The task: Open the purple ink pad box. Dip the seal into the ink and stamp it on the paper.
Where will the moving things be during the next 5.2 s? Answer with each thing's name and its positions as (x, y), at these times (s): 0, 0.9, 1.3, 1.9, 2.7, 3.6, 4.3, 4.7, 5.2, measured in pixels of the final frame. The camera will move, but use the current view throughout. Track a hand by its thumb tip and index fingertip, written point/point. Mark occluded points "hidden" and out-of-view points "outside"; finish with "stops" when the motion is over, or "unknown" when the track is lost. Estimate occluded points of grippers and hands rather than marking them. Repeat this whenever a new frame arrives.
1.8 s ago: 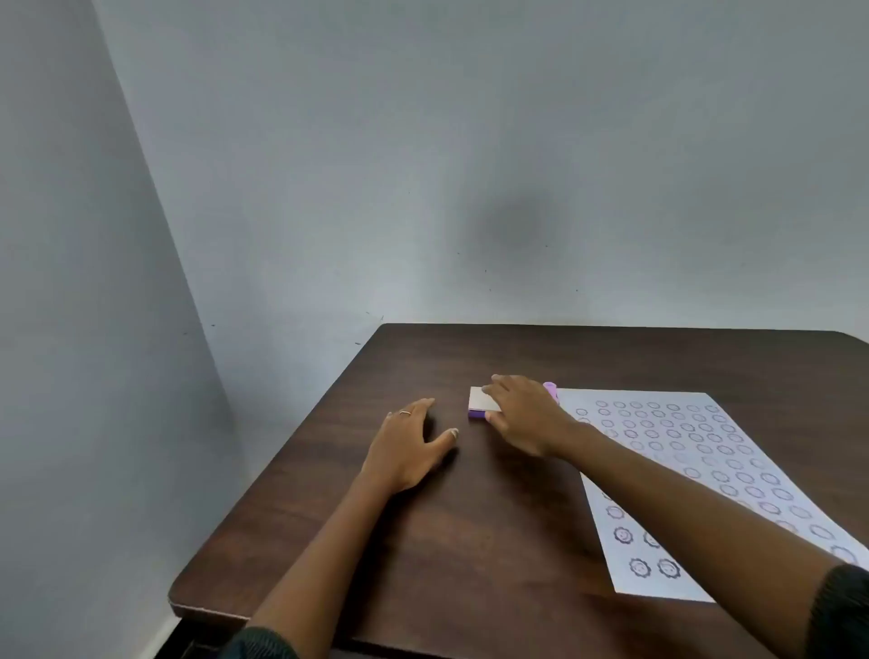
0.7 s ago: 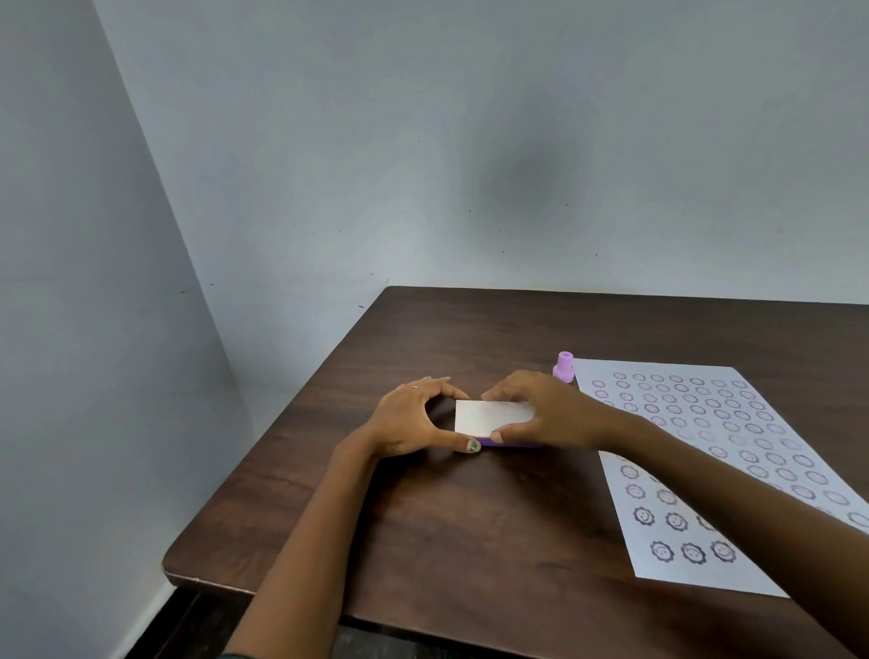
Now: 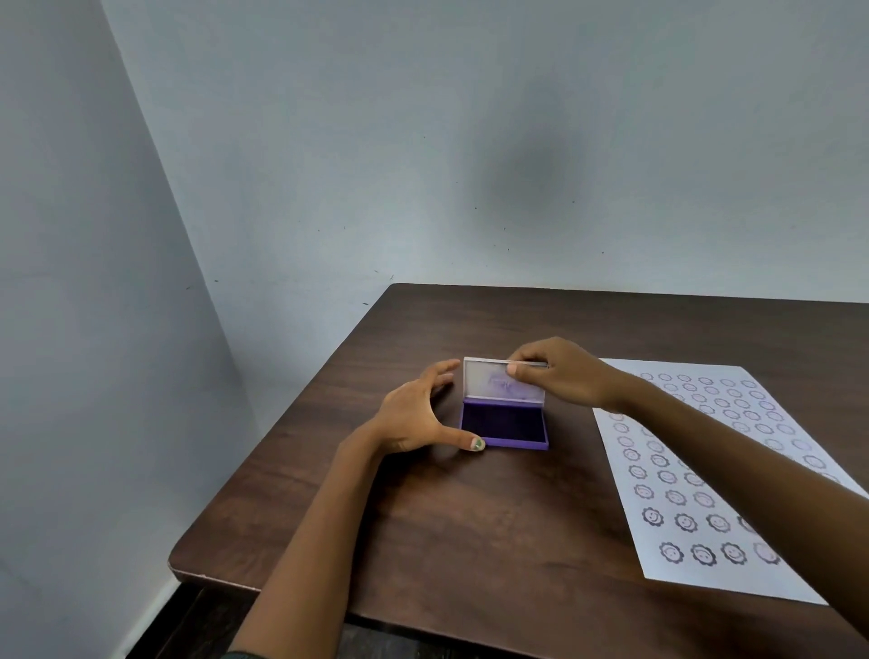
purple ink pad base: (504, 425) (503, 423) (506, 426) (514, 431) (508, 428) (551, 423) stops
pink stamp seal: (576, 369) (576, 369) (576, 369) (576, 369) (576, 369) (614, 349) (612, 339) (615, 346) (571, 366)
stamp cap with yellow smiley: hidden hidden hidden hidden hidden (591, 351) (585, 343) (572, 398) (567, 400)
stamped white paper sheet: (713, 462) (713, 462) (708, 462) (757, 549) (730, 536) stops
left hand: (484, 445)/(462, 363) (483, 442)/(478, 397) (483, 443)/(477, 397) (485, 447)/(478, 400) (484, 435)/(474, 393) (599, 354)/(588, 346) (587, 349)/(582, 340) (581, 394)/(571, 379) (502, 441)/(484, 386)
right hand: (508, 364)/(501, 377) (517, 352)/(508, 345) (615, 384)/(621, 360) (621, 443)/(629, 403) (562, 371)/(572, 348) (602, 332)/(593, 348) (603, 331)/(606, 326) (606, 331)/(611, 330) (544, 356)/(555, 353)

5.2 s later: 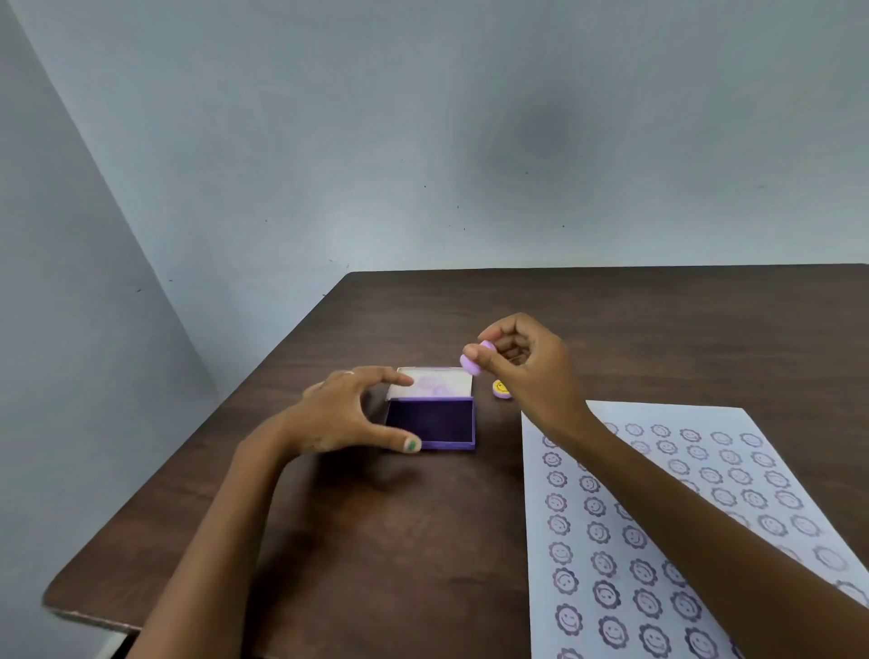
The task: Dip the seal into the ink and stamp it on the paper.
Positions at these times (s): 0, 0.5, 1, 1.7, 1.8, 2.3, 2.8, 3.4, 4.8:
purple ink pad base: (430, 423) (424, 440) (398, 463) (406, 467) (406, 468) (402, 471) (401, 472) (406, 449) (406, 449)
pink stamp seal: (475, 357) (432, 398) (397, 439) (398, 442) (398, 442) (397, 443) (396, 443) (515, 369) (550, 418)
left hand: (421, 441)/(415, 380) (411, 465)/(412, 406) (407, 480)/(418, 415) (405, 478)/(415, 412) (405, 476)/(415, 411) (407, 478)/(416, 412) (406, 477)/(415, 412) (419, 452)/(419, 383) (572, 473)/(548, 381)
right hand: (469, 345)/(483, 340) (421, 391)/(428, 375) (394, 431)/(382, 414) (391, 439)/(385, 412) (391, 440)/(384, 416) (393, 439)/(384, 417) (393, 436)/(385, 412) (518, 362)/(516, 336) (544, 418)/(535, 398)

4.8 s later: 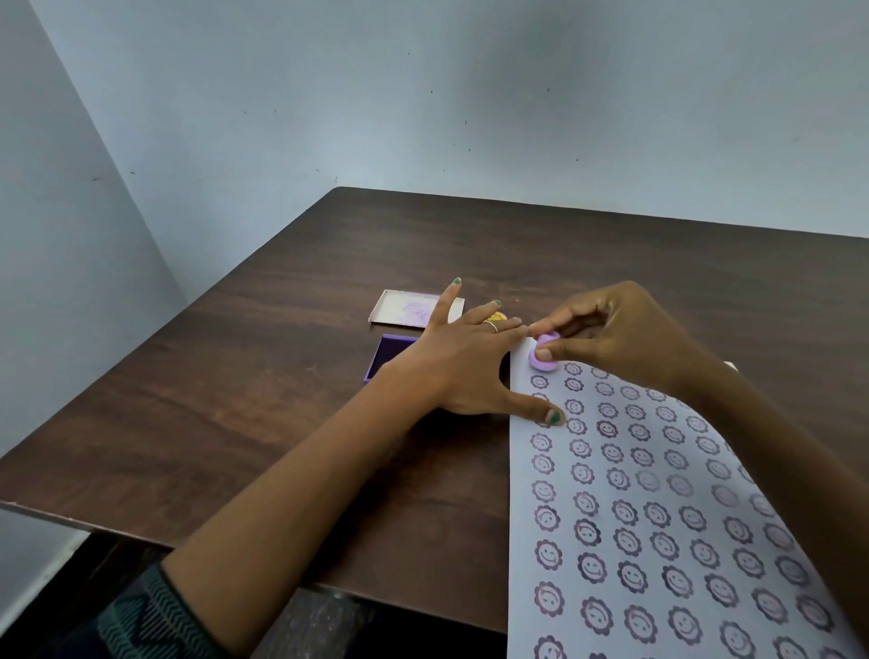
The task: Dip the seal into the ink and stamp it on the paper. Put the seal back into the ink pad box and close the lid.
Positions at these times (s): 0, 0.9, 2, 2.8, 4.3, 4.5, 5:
pink stamp seal: (546, 351) (544, 355) (545, 355) (600, 285) (572, 288) (557, 288) (555, 285)
stamp cap with yellow smiley: (497, 318) (497, 318) (497, 318) (497, 318) (530, 273) (538, 279) (542, 284)
left hand: (558, 409)/(543, 317) (555, 411)/(536, 321) (555, 412)/(534, 320) (532, 321)/(528, 284) (534, 273)/(534, 264) (536, 277)/(539, 265) (540, 284)/(540, 267)
right hand: (537, 352)/(529, 331) (534, 369)/(528, 349) (532, 369)/(532, 347) (611, 270)/(613, 262) (586, 273)/(584, 265) (576, 281)/(568, 270) (575, 280)/(569, 265)

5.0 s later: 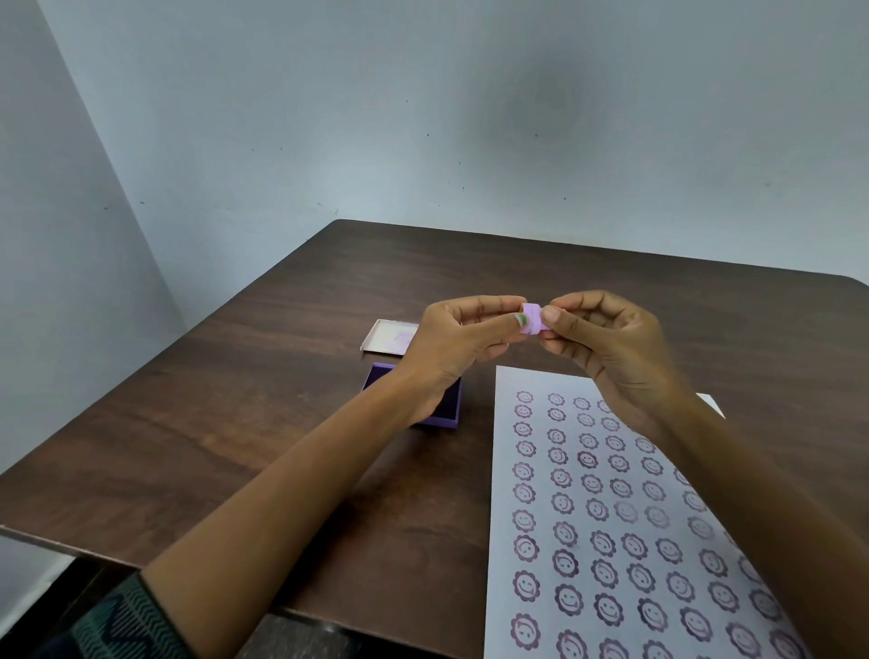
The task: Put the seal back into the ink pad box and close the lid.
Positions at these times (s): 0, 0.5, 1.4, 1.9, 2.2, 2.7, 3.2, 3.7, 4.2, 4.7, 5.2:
purple ink pad base: (437, 405) (437, 405) (437, 405) (437, 405) (414, 396) (417, 394) (413, 391) (409, 391) (407, 391) (408, 411) (404, 410)
white ink pad lid: (391, 338) (391, 338) (391, 338) (391, 338) (391, 338) (391, 338) (399, 339) (407, 324) (389, 354) (379, 386) (387, 389)
pink stamp seal: (536, 319) (534, 322) (530, 362) (534, 359) (496, 362) stops
stamp cap with yellow smiley: (525, 318) (524, 322) (520, 365) (521, 362) hidden hidden hidden hidden hidden hidden hidden
left hand: (523, 318)/(524, 301) (520, 323)/(521, 306) (436, 325)/(442, 320) (386, 386)/(378, 343) (390, 407)/(379, 351) (391, 412)/(379, 350) (386, 409)/(374, 346) (385, 408)/(374, 346) (383, 411)/(372, 352) (382, 405)/(378, 351) (382, 405)/(376, 341)
right hand: (554, 315)/(550, 301) (551, 318)/(549, 304) (536, 356)/(541, 348) (533, 351)/(540, 344) (482, 361)/(490, 352) (448, 326)/(459, 323) (427, 353)/(434, 315) (444, 309)/(441, 308) (422, 360)/(415, 357) (418, 402)/(415, 392) (410, 412)/(418, 369)

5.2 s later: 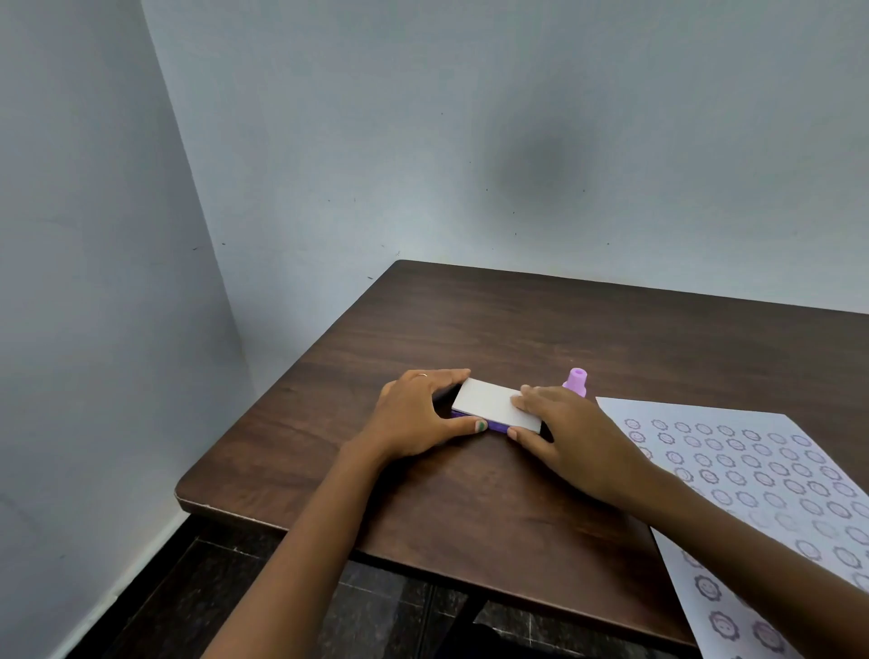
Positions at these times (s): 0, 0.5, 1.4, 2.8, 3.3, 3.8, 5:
purple ink pad base: (496, 425) (502, 426) (515, 404) (517, 381) stops
white ink pad lid: (496, 404) (505, 405) (513, 384) (514, 364) stops
pink stamp seal: (576, 382) (576, 382) (576, 382) (568, 367) (564, 360) stops
stamped white paper sheet: (758, 514) (758, 514) (741, 506) (718, 475) stops
left hand: (482, 419)/(468, 366) (477, 417)/(509, 387) (486, 392)/(514, 368) (487, 373)/(510, 352) (488, 370)/(513, 348) (503, 374)/(518, 344) (525, 382)/(516, 342)
right hand: (510, 425)/(509, 389) (517, 426)/(508, 413) (633, 428)/(639, 390) (564, 369)/(566, 354) (561, 359)/(564, 349) (581, 355)/(594, 327) (603, 379)/(603, 357)

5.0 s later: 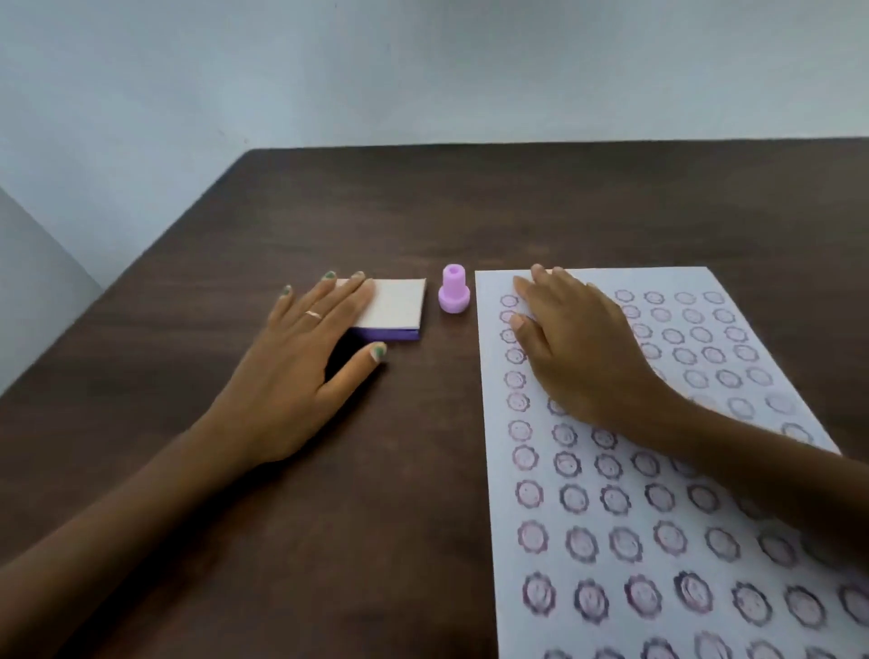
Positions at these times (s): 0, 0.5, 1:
left hand: (379, 347)/(375, 273) (370, 335)/(359, 278) (395, 325)/(373, 267)
right hand: (511, 309)/(516, 269) (526, 320)/(527, 278) (509, 313)/(527, 271)

